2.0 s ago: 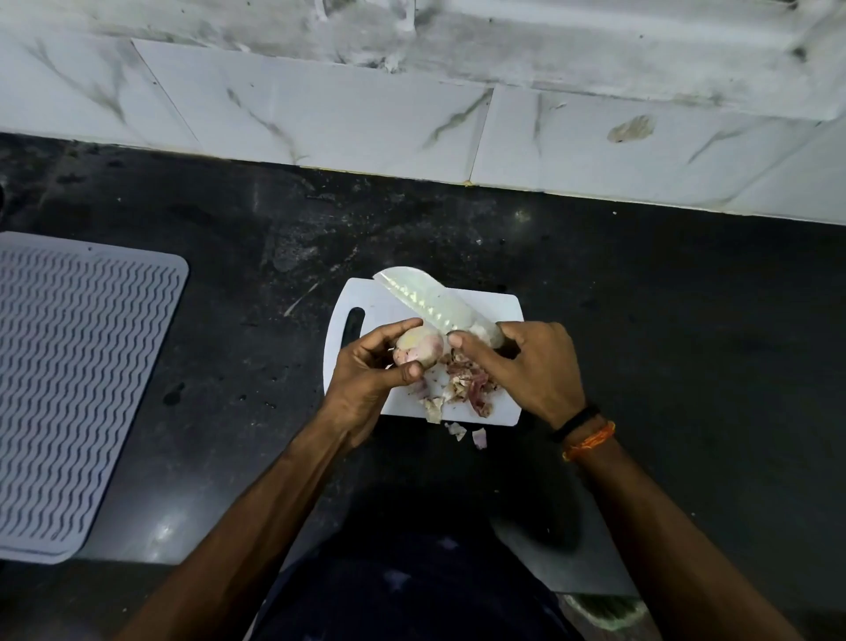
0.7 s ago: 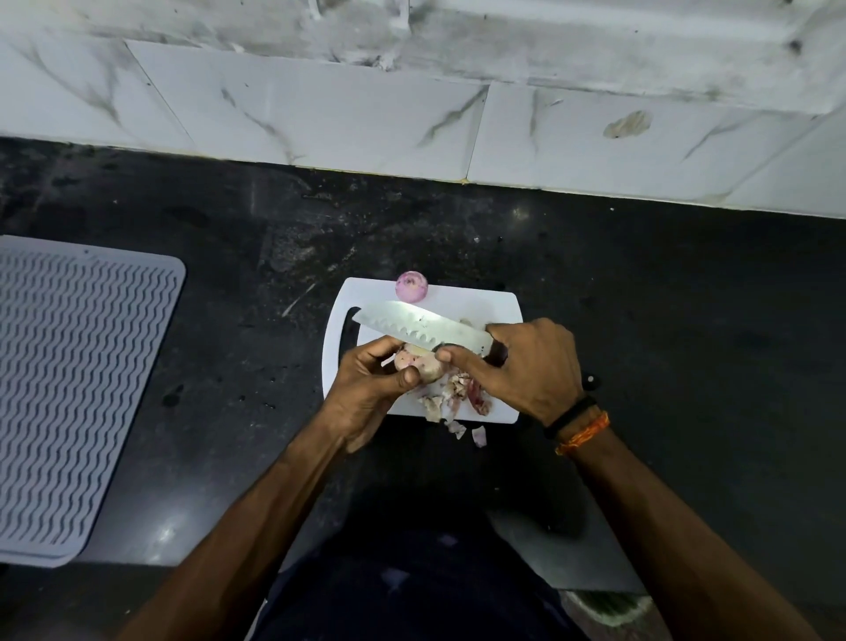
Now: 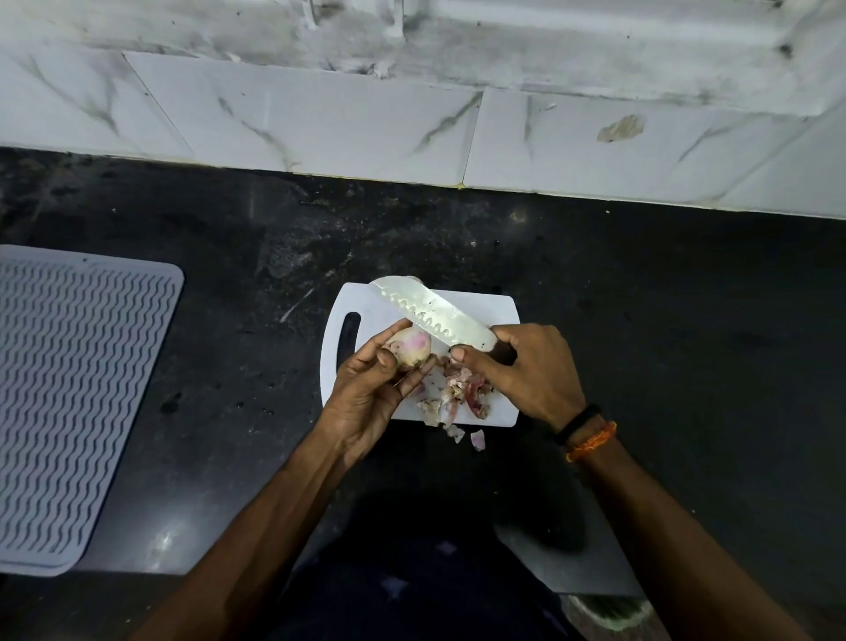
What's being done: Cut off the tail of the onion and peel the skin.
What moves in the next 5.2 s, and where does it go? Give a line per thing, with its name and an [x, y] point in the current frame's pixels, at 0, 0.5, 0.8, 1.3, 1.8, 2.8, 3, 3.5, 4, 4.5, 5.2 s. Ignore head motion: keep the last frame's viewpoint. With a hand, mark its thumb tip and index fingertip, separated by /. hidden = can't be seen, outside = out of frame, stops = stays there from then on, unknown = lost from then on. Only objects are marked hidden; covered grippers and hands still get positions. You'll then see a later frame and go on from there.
kitchen knife with black handle: [451, 322] [437, 333] [441, 338] [451, 333] [459, 339] [448, 320] [447, 320] [453, 322] [461, 324] [452, 315] [454, 303]
pale pink onion with skin: [410, 346] [401, 348] [408, 356] [421, 355] [411, 342] [417, 338] [418, 342] [426, 350] [412, 336] [412, 330] [410, 327]
left hand: [405, 354]/[416, 327] [429, 365]/[404, 326] [437, 382]/[416, 339] [412, 349]/[422, 343] [395, 328]/[405, 327] [425, 359]/[414, 314] [424, 359]/[415, 317] [424, 349]/[424, 331] [394, 331]/[412, 323] [399, 336]/[427, 325] [408, 351]/[419, 313]
right hand: [456, 350]/[499, 373] [448, 340]/[487, 374] [432, 356]/[492, 379] [443, 348]/[498, 375] [444, 353]/[496, 384] [453, 333]/[501, 366] [449, 335]/[490, 370] [450, 341]/[499, 373] [456, 345]/[492, 376] [446, 335]/[475, 368] [444, 324]/[470, 365]

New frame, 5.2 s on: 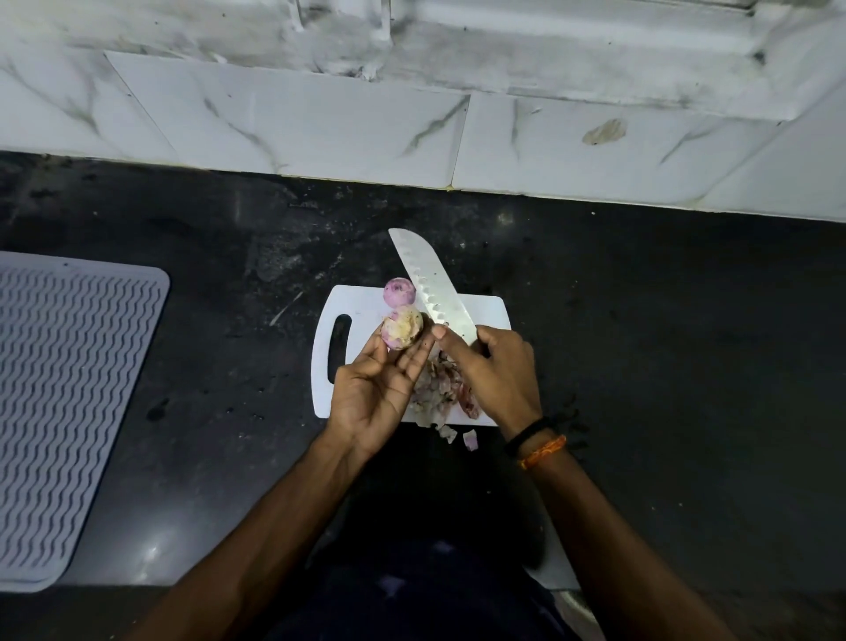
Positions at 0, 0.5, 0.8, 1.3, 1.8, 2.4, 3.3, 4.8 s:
kitchen knife with black handle: [446, 304] [442, 303] [424, 313] [450, 307] [464, 299] [462, 306] [438, 310] [464, 300]
pale pink onion with skin: [402, 328] [415, 336] [412, 340] [414, 332] [415, 335] [414, 343] [422, 338] [414, 338]
left hand: [400, 353]/[410, 314] [417, 353]/[432, 324] [412, 361]/[414, 326] [418, 353]/[423, 318] [411, 344]/[412, 326] [424, 366]/[413, 324] [413, 329]/[421, 327] [432, 355]/[413, 315]
right hand: [436, 325]/[461, 365] [428, 318]/[455, 355] [416, 324]/[437, 366] [443, 336]/[470, 361] [453, 342]/[468, 329] [452, 357]/[466, 342] [447, 333]/[446, 342] [463, 329]/[484, 375]

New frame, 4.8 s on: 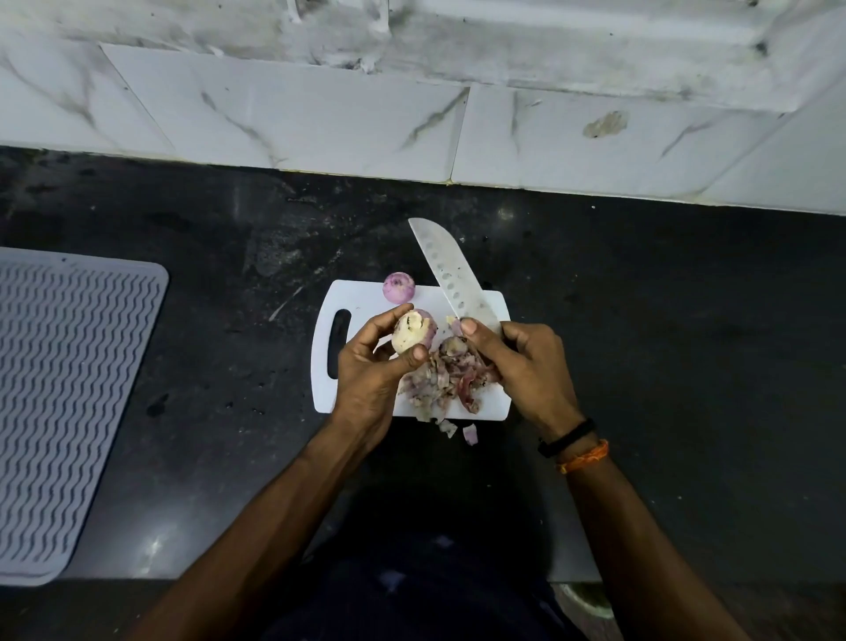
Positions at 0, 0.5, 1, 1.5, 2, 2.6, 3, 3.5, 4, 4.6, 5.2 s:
kitchen knife with black handle: [464, 293] [447, 303] [439, 312] [455, 314] [479, 311] [459, 310] [447, 328] [450, 325] [450, 321] [456, 296] [481, 306]
pale pink onion with skin: [414, 332] [420, 336] [415, 342] [423, 340] [412, 338] [423, 341] [418, 354] stops
left hand: [431, 349]/[412, 309] [434, 349]/[427, 314] [436, 352]/[422, 316] [443, 364]/[422, 319] [431, 352]/[412, 322] [432, 365]/[430, 321] [433, 370]/[428, 339] [435, 375]/[420, 338] [425, 367]/[414, 325] [446, 382]/[418, 329] [435, 379]/[413, 331]
right hand: [462, 323]/[484, 368] [450, 328]/[487, 363] [436, 339]/[466, 367] [451, 340]/[489, 375] [475, 339]/[504, 375] [463, 335]/[508, 371] [454, 341]/[498, 373] [445, 346]/[509, 374] [447, 344]/[501, 383] [453, 316]/[498, 371] [472, 320]/[506, 365]

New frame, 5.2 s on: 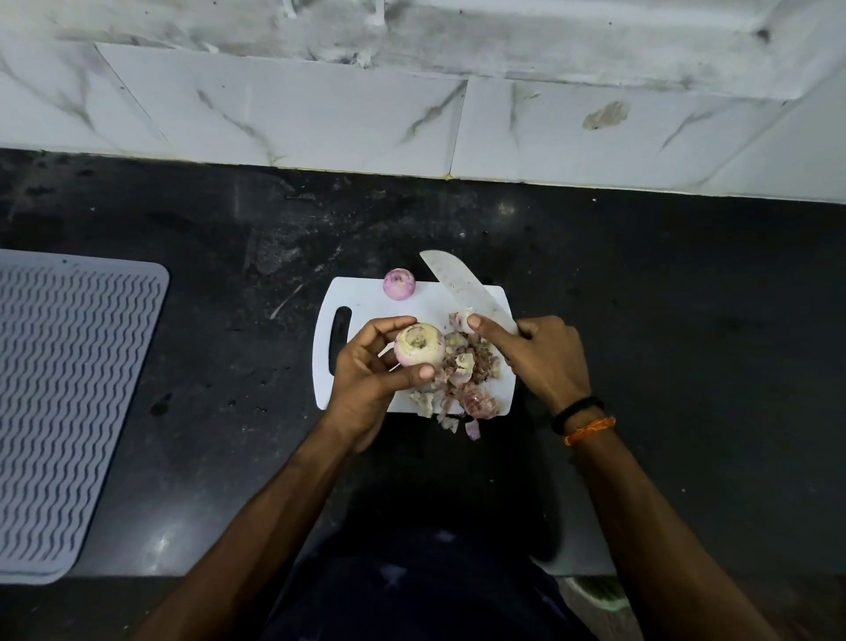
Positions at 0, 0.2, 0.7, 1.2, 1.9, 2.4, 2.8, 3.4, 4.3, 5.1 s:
kitchen knife with black handle: [481, 301] [484, 306] [481, 312] [480, 335] [444, 412] [445, 402] [457, 384] [451, 377] [444, 373] [431, 365]
pale pink onion with skin: [419, 346] [415, 342] [423, 346] [408, 342] [372, 350] [385, 367] [391, 370] [406, 373] [418, 364] [419, 362]
pile of onion peels: [463, 374] [463, 374] [463, 374] [463, 374] [457, 367] [462, 361] [471, 350] [472, 358] stops
left hand: [436, 375]/[413, 327] [421, 353]/[411, 325] [438, 380]/[410, 320] [427, 372]/[398, 323] [394, 370]/[358, 334] [405, 394]/[376, 349] [418, 399]/[390, 351] [408, 390]/[403, 355] [424, 378]/[416, 344] [424, 376]/[412, 341]
right hand: [472, 316]/[507, 360] [465, 330]/[501, 357] [472, 364]/[471, 347] [483, 370]/[479, 373] [479, 443]/[482, 450] [472, 434]/[477, 440] [472, 409]/[471, 425] [460, 411]/[466, 375] [457, 424]/[459, 366] [447, 431]/[445, 376]

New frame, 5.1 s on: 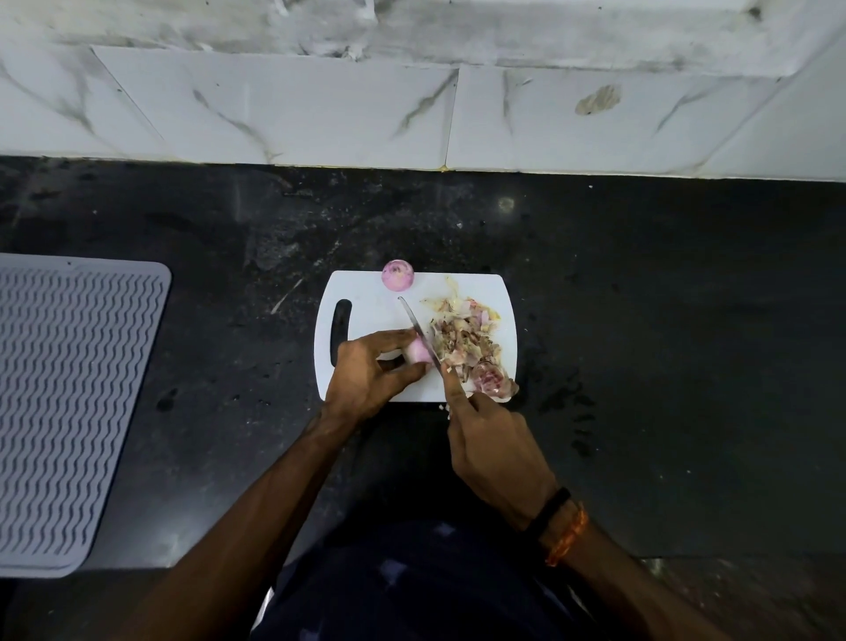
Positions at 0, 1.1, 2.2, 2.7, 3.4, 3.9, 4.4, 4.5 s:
pale pink onion with skin: [419, 350] [418, 358] [422, 360] [422, 367] [423, 369] [425, 373] stops
left hand: [424, 364]/[412, 330] [424, 369]/[414, 346] [426, 376]/[414, 354] [429, 386]/[420, 355] [428, 386]/[416, 351] [431, 382]/[424, 364] stops
right hand: [448, 415]/[445, 362] [447, 417]/[442, 362] [453, 409]/[447, 361] [461, 404]/[459, 356] [444, 413]/[441, 365] [447, 415]/[438, 367] [447, 411]/[437, 356] [455, 424]/[444, 366]

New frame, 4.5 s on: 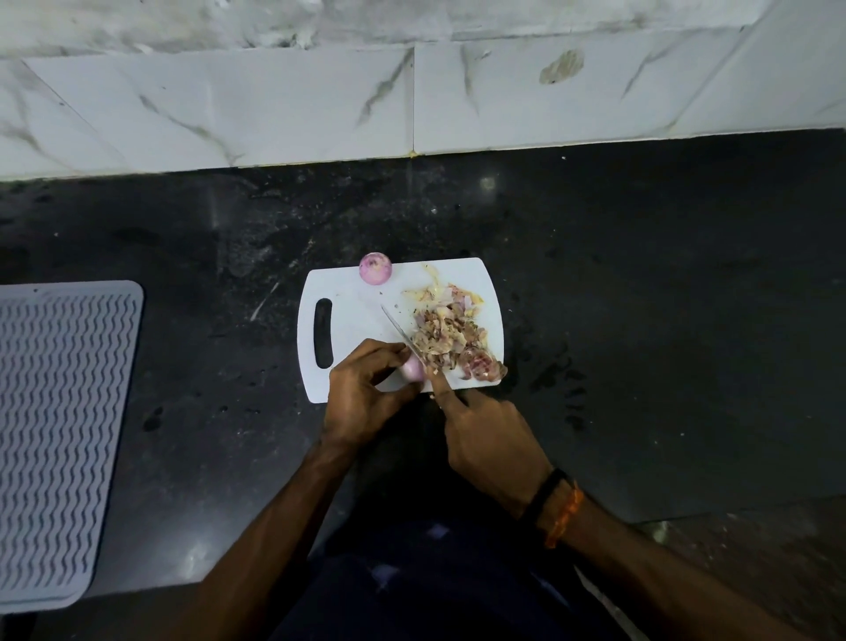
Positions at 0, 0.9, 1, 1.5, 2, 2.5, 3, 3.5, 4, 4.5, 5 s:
kitchen knife with black handle: [419, 357] [438, 352] [437, 349] [418, 346] [412, 346] [411, 343] [405, 335] [408, 338] [415, 344] [418, 346] [432, 347]
pale pink onion with skin: [412, 369] [409, 370] [405, 363] [404, 353] [404, 354] [407, 356] [405, 353] [404, 352] [410, 359] [410, 361] [401, 368]
left hand: [420, 377]/[409, 357] [421, 389]/[400, 362] [421, 383]/[397, 351] [413, 370]/[402, 345] [412, 366]/[399, 338] [412, 370]/[401, 343] [410, 366]/[402, 341] [408, 364]/[398, 339] [418, 367]/[407, 345] [418, 374]/[406, 352] [416, 391]/[387, 350]
right hand: [444, 414]/[429, 356] [455, 402]/[445, 356] [455, 397]/[445, 352] [440, 403]/[430, 354] [436, 397]/[427, 354] [438, 399]/[426, 350] [435, 385]/[421, 341] [434, 391]/[421, 349] [440, 395]/[428, 350] [446, 399]/[431, 350] [453, 401]/[443, 358]

